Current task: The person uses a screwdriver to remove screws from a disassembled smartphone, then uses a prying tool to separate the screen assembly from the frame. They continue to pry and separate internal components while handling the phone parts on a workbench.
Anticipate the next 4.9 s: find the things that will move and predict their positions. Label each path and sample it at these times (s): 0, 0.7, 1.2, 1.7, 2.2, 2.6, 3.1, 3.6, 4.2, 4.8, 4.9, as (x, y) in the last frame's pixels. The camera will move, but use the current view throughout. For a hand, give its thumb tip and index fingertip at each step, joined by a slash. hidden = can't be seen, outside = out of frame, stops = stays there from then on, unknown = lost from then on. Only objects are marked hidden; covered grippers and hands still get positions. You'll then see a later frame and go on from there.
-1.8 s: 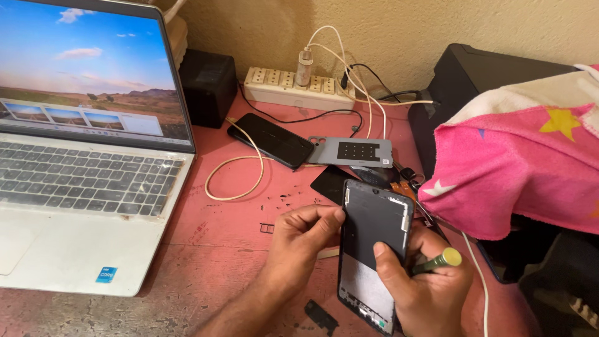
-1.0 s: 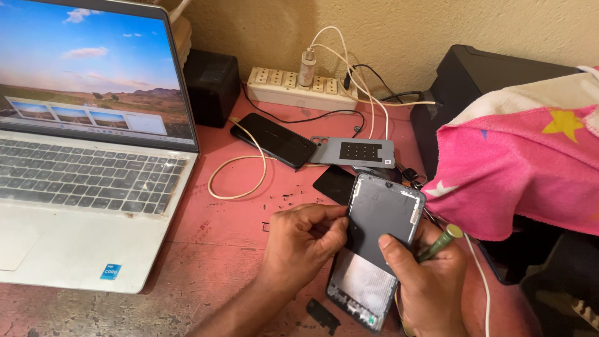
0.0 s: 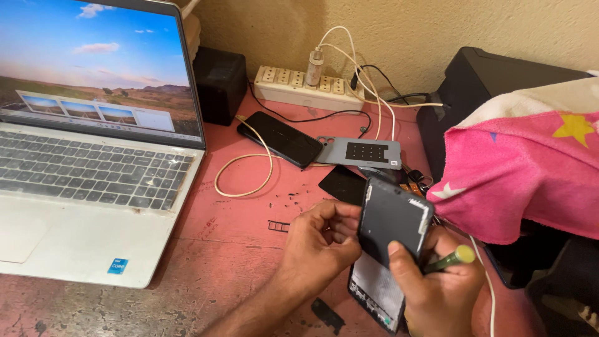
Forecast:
opened black smartphone chassis: (387, 255) (375, 245) (366, 245) (365, 253) (367, 268) (371, 272) stops
green precision screwdriver: (444, 263) (439, 236) (428, 244) (421, 252) (429, 260) (437, 257) (436, 252) (436, 253) (434, 253) (432, 251) (433, 245)
left hand: (356, 242)/(360, 217) (341, 201)/(325, 216) (344, 203)/(346, 195) (338, 206)/(340, 205) (336, 205)/(323, 219) (338, 212)/(322, 225) (319, 187)/(327, 193) (330, 200)/(345, 201) (326, 195)/(338, 202) (329, 198)/(327, 192) (322, 190)/(324, 195)
right hand: (395, 247)/(400, 251) (396, 232)/(390, 219) (383, 233)/(379, 224) (391, 228)/(398, 210) (389, 239)/(393, 219) (395, 240)/(393, 217) (396, 237)/(393, 219) (395, 238)/(394, 218) (391, 239)/(391, 221) (390, 237)/(389, 221) (392, 235)/(389, 220)

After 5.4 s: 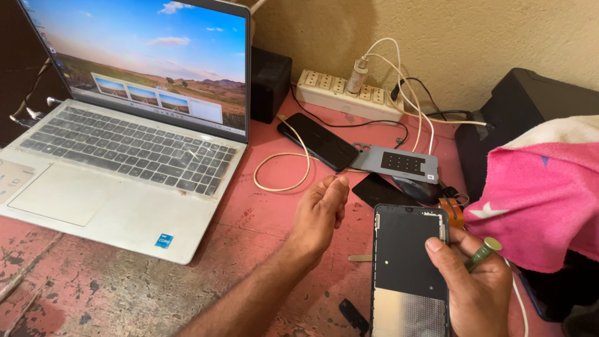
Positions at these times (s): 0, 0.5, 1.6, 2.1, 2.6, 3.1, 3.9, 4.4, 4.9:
opened black smartphone chassis: (410, 283) (402, 285) (393, 293) (390, 298) (395, 295) (388, 301) (393, 301) (386, 300) (381, 307)
green precision screwdriver: (475, 259) (464, 267) (450, 295) (442, 306) (463, 283) (451, 290) (459, 272) (444, 279) (442, 278)
left hand: (343, 179)/(341, 203) (381, 210)/(378, 206) (416, 255)/(417, 230) (405, 236)/(415, 239) (401, 229)/(415, 218) (408, 241)/(406, 225) (398, 243)/(404, 222) (395, 233)/(394, 220) (388, 244)/(383, 232)
right hand: (435, 246)/(430, 229) (421, 250)/(422, 234) (405, 267)/(415, 241) (402, 275)/(416, 251) (414, 267)/(421, 242) (403, 274)/(410, 246) (409, 264)/(404, 243) (397, 266)/(399, 247) (398, 277)/(397, 261)

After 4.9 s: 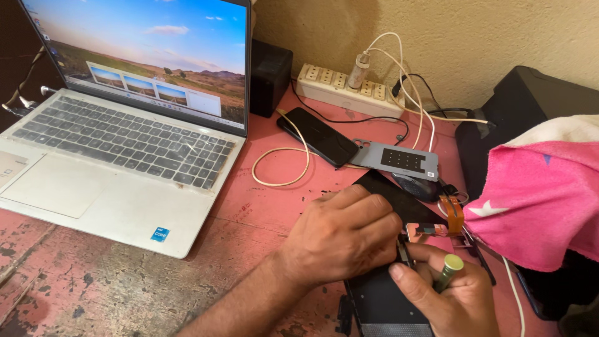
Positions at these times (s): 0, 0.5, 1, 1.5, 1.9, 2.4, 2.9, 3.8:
opened black smartphone chassis: (384, 304) (384, 299) (404, 270) (407, 297) (400, 294) (394, 297) (388, 291) (367, 264)
green precision screwdriver: (445, 277) (446, 268) (472, 260) (496, 247) (485, 257) (443, 242) (455, 245) (477, 285)
left hand: (394, 241)/(390, 229) (354, 169)/(351, 198) (409, 225)/(425, 215) (409, 256)/(429, 227) (402, 252)/(420, 221) (395, 252)/(416, 230) (390, 245)/(409, 218) (364, 218)/(374, 195)
right hand: (400, 275)/(399, 259) (408, 269)/(400, 248) (433, 238)/(445, 219) (467, 225)/(455, 236) (436, 242)/(433, 230) (426, 232)/(422, 239) (422, 241)/(418, 232) (492, 269)/(467, 277)

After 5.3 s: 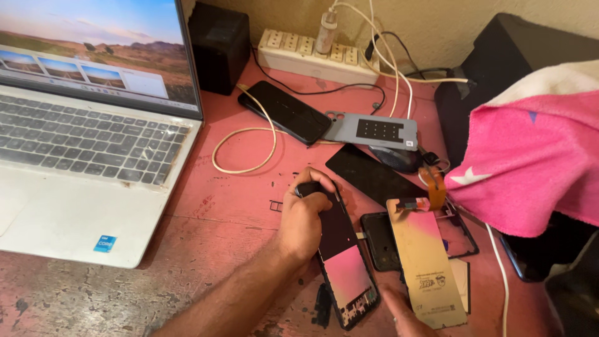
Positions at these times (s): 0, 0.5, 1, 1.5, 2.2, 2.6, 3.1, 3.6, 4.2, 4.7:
green precision screwdriver: hidden hidden hidden hidden (404, 300) (402, 307) (401, 316) hidden hidden hidden
mirror-backed display panel with orange flex cable: (426, 262) (426, 262) (426, 262) (427, 262) (429, 254) (429, 254) (429, 254) (431, 245) stops
right hand: (385, 308)/(377, 272) (381, 307)/(373, 271) (381, 303)/(375, 266) (386, 292)/(380, 254) (398, 308)/(387, 276) (399, 311)/(390, 285) (411, 316)/(394, 287) (392, 305)/(380, 274) (387, 295)/(383, 268) (391, 294)/(380, 264)

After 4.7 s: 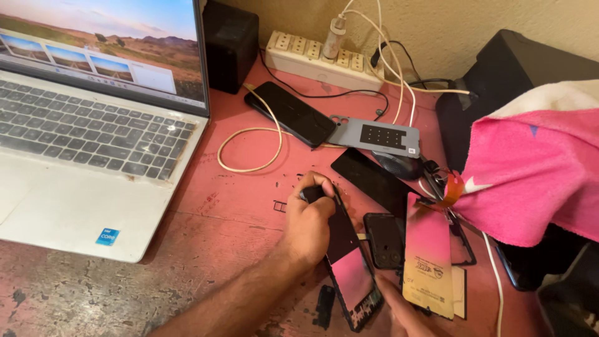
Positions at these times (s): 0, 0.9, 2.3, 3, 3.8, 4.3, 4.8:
opened black smartphone chassis: (343, 254) (346, 253) (345, 255) (344, 257) (337, 242) (333, 245) (333, 249)
mirror-backed display panel with orange flex cable: (429, 254) (429, 254) (430, 249) (426, 240) (433, 241) stops
right hand: (389, 299)/(379, 269) (389, 319)/(382, 280) (392, 290)/(381, 260) (379, 280)/(368, 241) (376, 277)/(372, 241) (374, 276)/(366, 237) (377, 294)/(367, 247)

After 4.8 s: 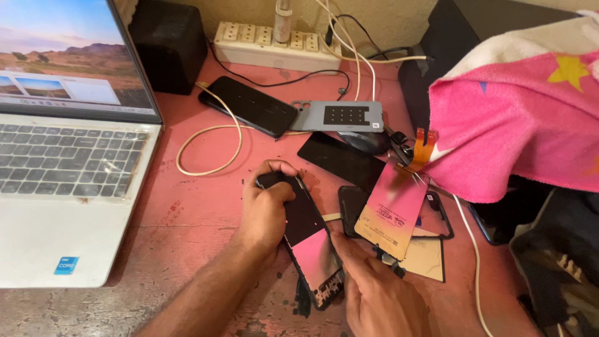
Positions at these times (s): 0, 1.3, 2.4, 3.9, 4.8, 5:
opened black smartphone chassis: (303, 236) (309, 239) (309, 238) (276, 215) (305, 258) (305, 254)
green precision screwdriver: hidden hidden hidden (326, 190) (341, 221) (341, 223)
left hand: (291, 193)/(291, 172) (292, 195)/(295, 174) (291, 193)/(290, 169) (249, 163)/(259, 139) (296, 205)/(294, 187) (303, 215)/(297, 186)
right hand: (354, 271)/(338, 227) (356, 272)/(345, 240) (357, 275)/(355, 248) (312, 192)/(313, 186) (323, 237)/(329, 226) (321, 235)/(329, 221)

